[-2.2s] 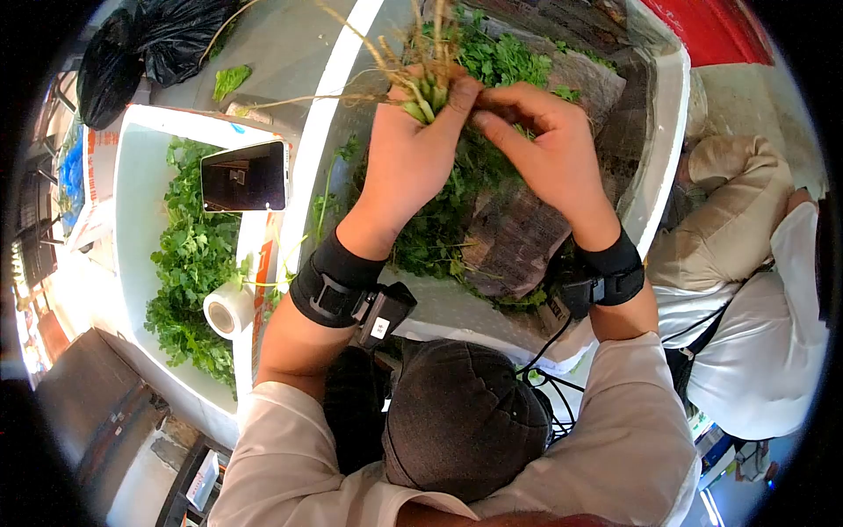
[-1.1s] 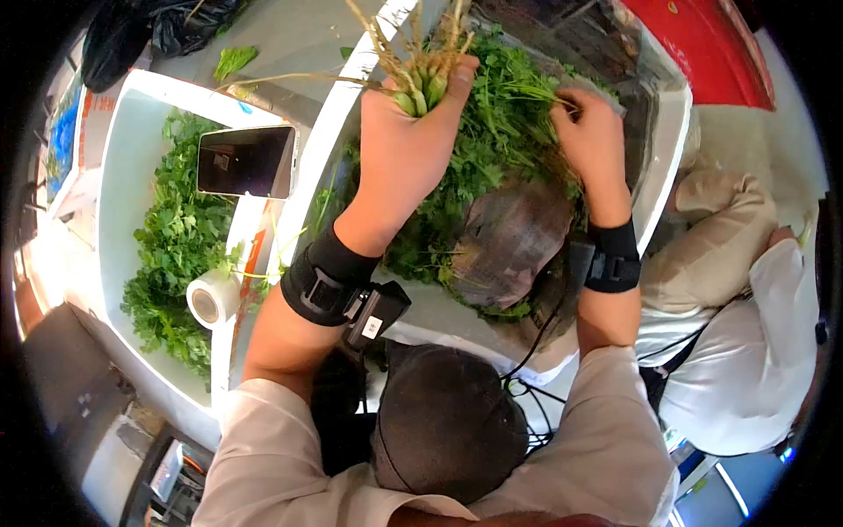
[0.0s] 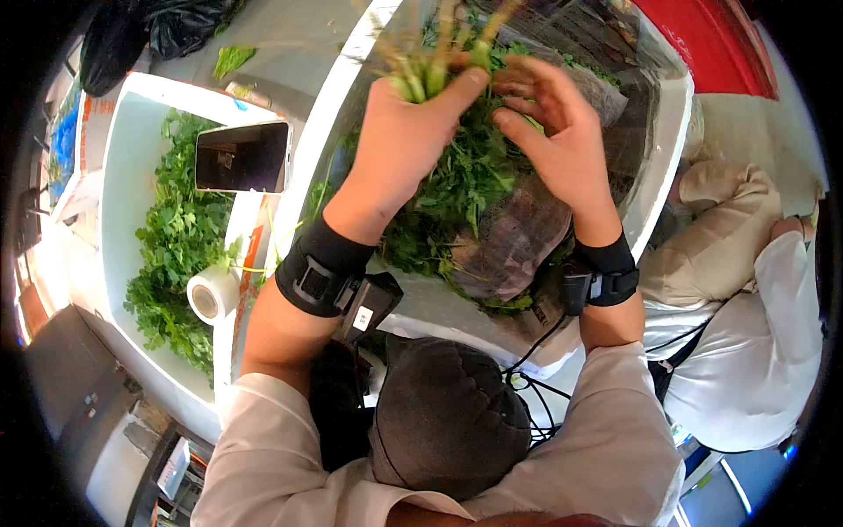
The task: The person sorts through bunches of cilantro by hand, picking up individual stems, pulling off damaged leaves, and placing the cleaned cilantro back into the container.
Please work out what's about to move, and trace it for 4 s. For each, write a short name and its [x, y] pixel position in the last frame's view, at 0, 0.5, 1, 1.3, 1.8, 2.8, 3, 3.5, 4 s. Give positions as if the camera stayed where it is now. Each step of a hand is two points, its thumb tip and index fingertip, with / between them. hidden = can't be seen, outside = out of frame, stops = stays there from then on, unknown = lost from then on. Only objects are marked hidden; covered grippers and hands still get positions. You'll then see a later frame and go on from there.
bunch of cilantro with roots: [428, 90] [417, 95] [421, 95] [416, 91] [416, 91] [455, 118] [456, 120] [453, 119] [461, 122]
cilantro stalk with root: [482, 72] [489, 73] [503, 77] [508, 60] [487, 84] [504, 129] [504, 128] [504, 136] [508, 139]
left hand: [480, 77]/[481, 71] [450, 45]/[460, 43] [456, 56]/[458, 53] [451, 50]/[449, 36] [457, 52]/[441, 48] [484, 85]/[480, 88] [485, 87]/[480, 88] [489, 93]/[481, 97] [503, 109]/[496, 97]
right hand: [501, 107]/[513, 55] [535, 112]/[539, 82] [553, 105]/[547, 119] [555, 98]/[556, 88] [517, 129]/[529, 101] [529, 112]/[522, 93] [520, 118]/[516, 99] [519, 117]/[514, 104] [521, 115]/[517, 108]

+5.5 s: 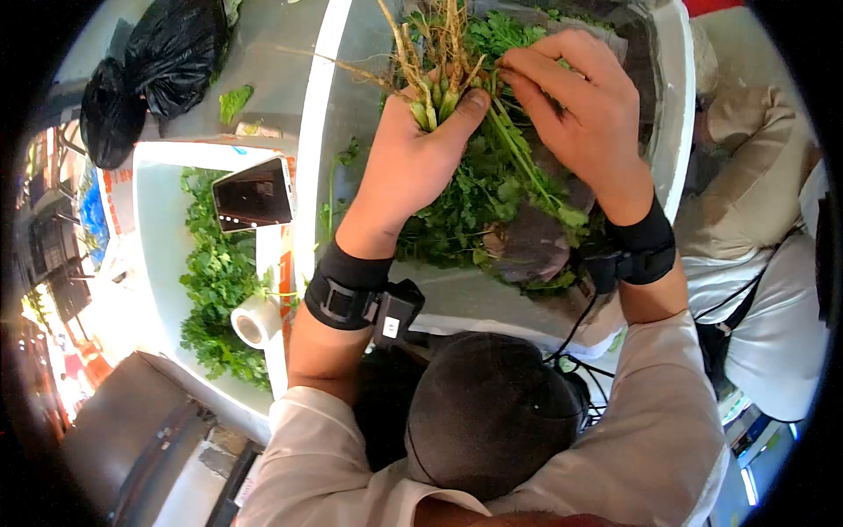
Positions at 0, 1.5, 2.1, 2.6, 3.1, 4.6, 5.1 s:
bunch of cilantro with roots: [448, 116] [426, 108] [451, 122] [441, 117] [483, 140] [404, 109] [464, 125]
cilantro stalk with root: [514, 142] [481, 118] [498, 152] [492, 152] [510, 183] [443, 94] hidden
left hand: [480, 93]/[482, 94] [430, 67]/[449, 58] [474, 99]/[477, 111] [462, 85]/[473, 96] [507, 129]/[512, 127] [399, 62]/[403, 80] [500, 113]/[492, 101]
right hand: [511, 75]/[511, 57] [499, 121]/[477, 101] [503, 97]/[492, 72] [498, 114]/[484, 87] [571, 21]/[562, 6] [486, 107]/[478, 81] [588, 20]/[571, 16]

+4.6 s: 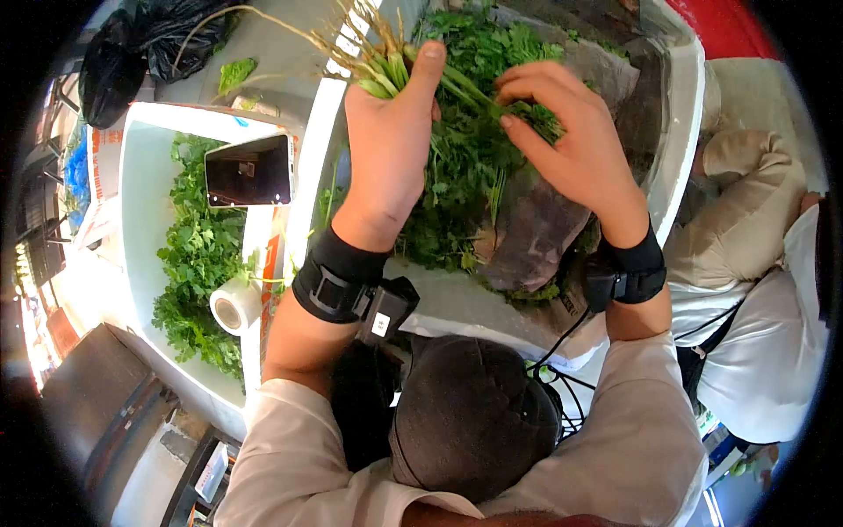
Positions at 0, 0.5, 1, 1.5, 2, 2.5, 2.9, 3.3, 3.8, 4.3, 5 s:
bunch of cilantro with roots: [432, 103] [487, 129] [466, 113] [460, 116] [448, 107] [474, 93] [449, 94] [434, 99] [428, 96] [424, 93] [421, 83]
cilantro stalk with root: hidden hidden hidden hidden hidden hidden hidden [549, 96] [540, 95] [528, 66] outside
left hand: [437, 54]/[435, 73] [525, 122]/[517, 110] [482, 61]/[488, 72] [481, 68]/[499, 70] [453, 51]/[491, 57] [473, 59]/[502, 56] [470, 58]/[471, 43] [458, 55]/[443, 65] [455, 56]/[441, 54] [455, 53]/[444, 56] [450, 50]/[444, 60]
right hand: [512, 115]/[510, 88] [627, 52]/[613, 46] [513, 107]/[508, 84] [495, 116]/[497, 95] [475, 130]/[474, 90] [486, 114]/[492, 76] [579, 64]/[580, 51] [585, 111]/[578, 103] [574, 107]/[575, 105] [560, 63]/[568, 57] [693, 47]/[735, 65]

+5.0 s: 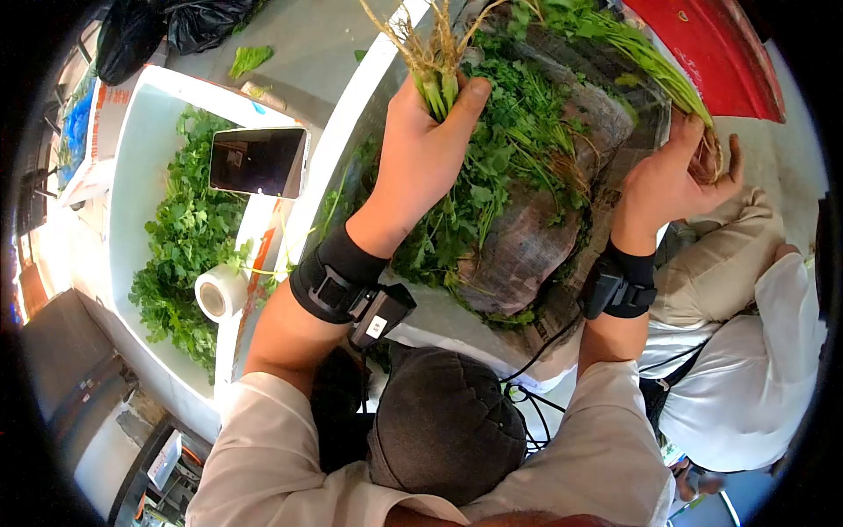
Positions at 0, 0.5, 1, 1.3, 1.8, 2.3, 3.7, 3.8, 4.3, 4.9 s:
bunch of cilantro with roots: [448, 108] [485, 141] [468, 128] [426, 97] [414, 95] [408, 94] [481, 142] [481, 143] [503, 152] [484, 146]
cilantro stalk with root: [639, 53] [555, 134] [553, 141] [628, 100] [667, 101] [668, 92] [512, 159] [515, 160] [525, 184] [511, 172]
left hand: [481, 83]/[471, 91] [530, 135]/[526, 119] [511, 116]/[505, 112] [412, 47]/[424, 59] [391, 53]/[399, 61] [371, 52]/[375, 56] [499, 87]/[512, 101] [503, 92]/[513, 105] [537, 129]/[538, 134] [521, 120]/[525, 126]
right hand: [693, 111]/[728, 130] [571, 118]/[577, 88] [584, 99]/[573, 87] [691, 123]/[691, 118] [711, 151]/[711, 141] [713, 143]/[715, 139] [531, 139]/[532, 121] [540, 132]/[543, 115] [558, 125]/[556, 114] [583, 103]/[586, 90]

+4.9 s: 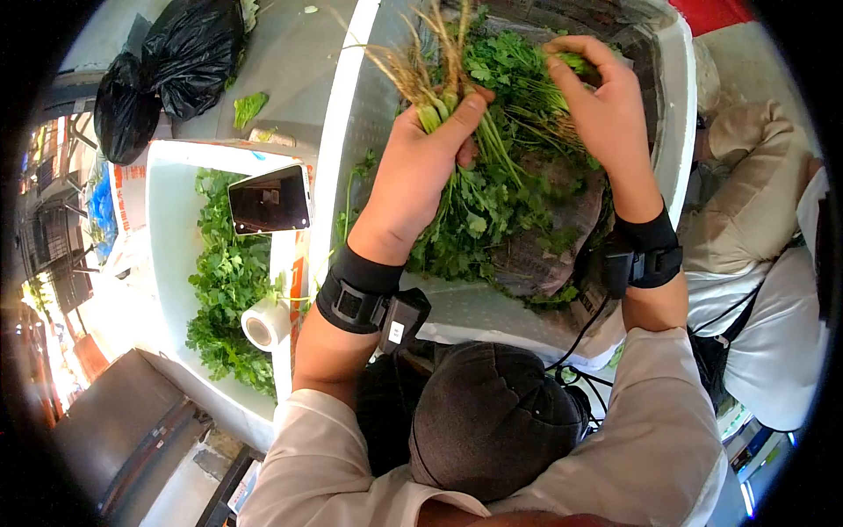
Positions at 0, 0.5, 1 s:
cilantro stalk with root: [498, 152] [487, 124] [496, 126]
left hand: [483, 98]/[494, 101] [462, 86]/[464, 85] [471, 104]/[465, 101]
right hand: [549, 58]/[549, 45] [491, 119]/[483, 90] [506, 108]/[498, 79]

